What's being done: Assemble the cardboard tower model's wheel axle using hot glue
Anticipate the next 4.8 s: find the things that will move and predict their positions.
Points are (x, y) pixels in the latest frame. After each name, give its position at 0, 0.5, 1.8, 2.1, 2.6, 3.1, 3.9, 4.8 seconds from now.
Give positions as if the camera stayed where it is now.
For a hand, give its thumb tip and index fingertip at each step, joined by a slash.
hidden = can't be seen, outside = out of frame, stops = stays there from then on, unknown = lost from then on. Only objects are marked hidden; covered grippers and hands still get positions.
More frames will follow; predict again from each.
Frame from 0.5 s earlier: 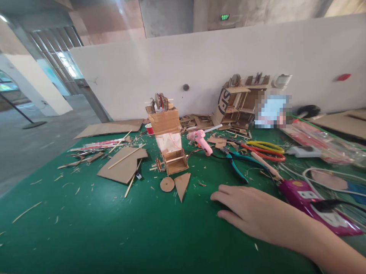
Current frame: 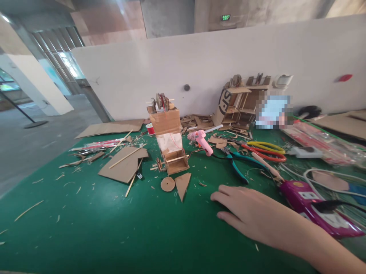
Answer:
round cardboard disc: (168, 184) (168, 184) (168, 184) (168, 184) (168, 184) (168, 184) hidden (188, 156)
wooden axle with cardboard wheel: (160, 164) (160, 164) (163, 166) (159, 167) (159, 167) (157, 167) (169, 163) (170, 162)
right hand: (223, 212)/(215, 206) (202, 167)/(194, 159) (185, 160)/(182, 162) (180, 162)/(178, 164) (184, 161)/(180, 162) (181, 161)/(178, 162) (169, 197)/(169, 191) (193, 157)/(190, 152)

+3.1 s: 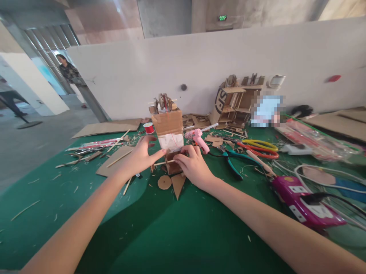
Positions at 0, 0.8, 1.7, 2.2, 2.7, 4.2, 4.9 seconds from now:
round cardboard disc: (164, 182) hidden (184, 154) (184, 155) hidden hidden hidden
wooden axle with cardboard wheel: (154, 165) (166, 161) stops
left hand: (165, 149)/(161, 139) (161, 163)/(164, 165) (163, 162)/(163, 164) (163, 162)/(163, 165) (164, 162)/(163, 165) (160, 162)/(159, 169) (163, 161)/(161, 169)
right hand: (177, 159)/(175, 160) (166, 193)/(166, 188) (189, 155)/(186, 150) (188, 157)/(185, 153) (187, 159)/(185, 156) (184, 164)/(178, 158) (182, 160)/(176, 152)

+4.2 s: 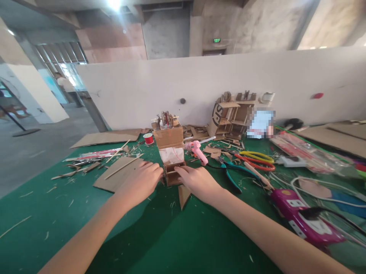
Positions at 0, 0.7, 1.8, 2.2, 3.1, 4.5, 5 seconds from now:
left hand: (160, 174)/(158, 181) (162, 173)/(161, 181) (160, 176)/(158, 184) (160, 175)/(157, 183) (161, 174)/(160, 179) (164, 174)/(167, 178) (163, 172)/(164, 177)
right hand: (184, 176)/(178, 170) (181, 172)/(176, 163) (180, 184)/(176, 164) (177, 184)/(173, 168) (177, 186)/(178, 169) (190, 170)/(186, 167) (190, 171)/(185, 166)

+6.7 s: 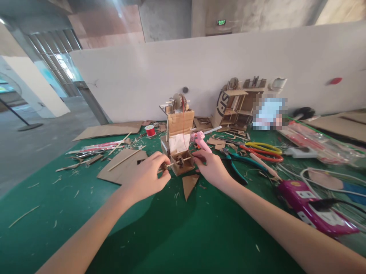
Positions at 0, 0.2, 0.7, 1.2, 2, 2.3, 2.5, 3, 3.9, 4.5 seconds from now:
left hand: (168, 170)/(169, 169) (173, 171)/(170, 169) (167, 168)/(166, 171) (165, 165)/(167, 170) (164, 164)/(167, 168) (163, 165)/(167, 167) (164, 164)/(169, 166) (164, 164)/(167, 166) (167, 166)/(164, 158) (164, 173)/(161, 168)

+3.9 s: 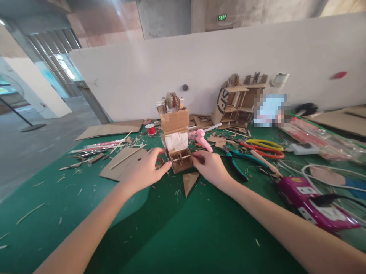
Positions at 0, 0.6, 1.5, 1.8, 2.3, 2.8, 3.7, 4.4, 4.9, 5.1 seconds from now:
left hand: (167, 163)/(165, 156) (165, 170)/(162, 166) (166, 169)/(167, 162) (167, 169)/(168, 161) (166, 168)/(167, 161) (168, 170)/(167, 159) (169, 171)/(167, 161) (166, 168)/(167, 162) (166, 167)/(167, 160) (167, 171)/(166, 159)

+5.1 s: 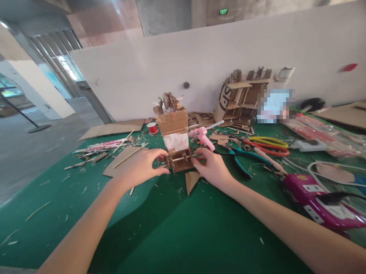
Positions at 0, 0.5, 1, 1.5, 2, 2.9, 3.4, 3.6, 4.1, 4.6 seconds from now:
left hand: (169, 169)/(168, 158) (160, 150)/(162, 147) (162, 151)/(164, 150) (163, 152)/(163, 156) (162, 151)/(149, 162) (171, 150)/(164, 140) (172, 149)/(165, 135) (172, 151)/(165, 137) (172, 152)/(167, 139) (167, 164)/(167, 138)
right hand: (193, 160)/(193, 156) (193, 162)/(192, 157) (194, 163)/(193, 157) (194, 162)/(193, 157) (194, 164)/(192, 158) (188, 162)/(188, 158) (187, 161)/(187, 160) (187, 161)/(186, 162) stops

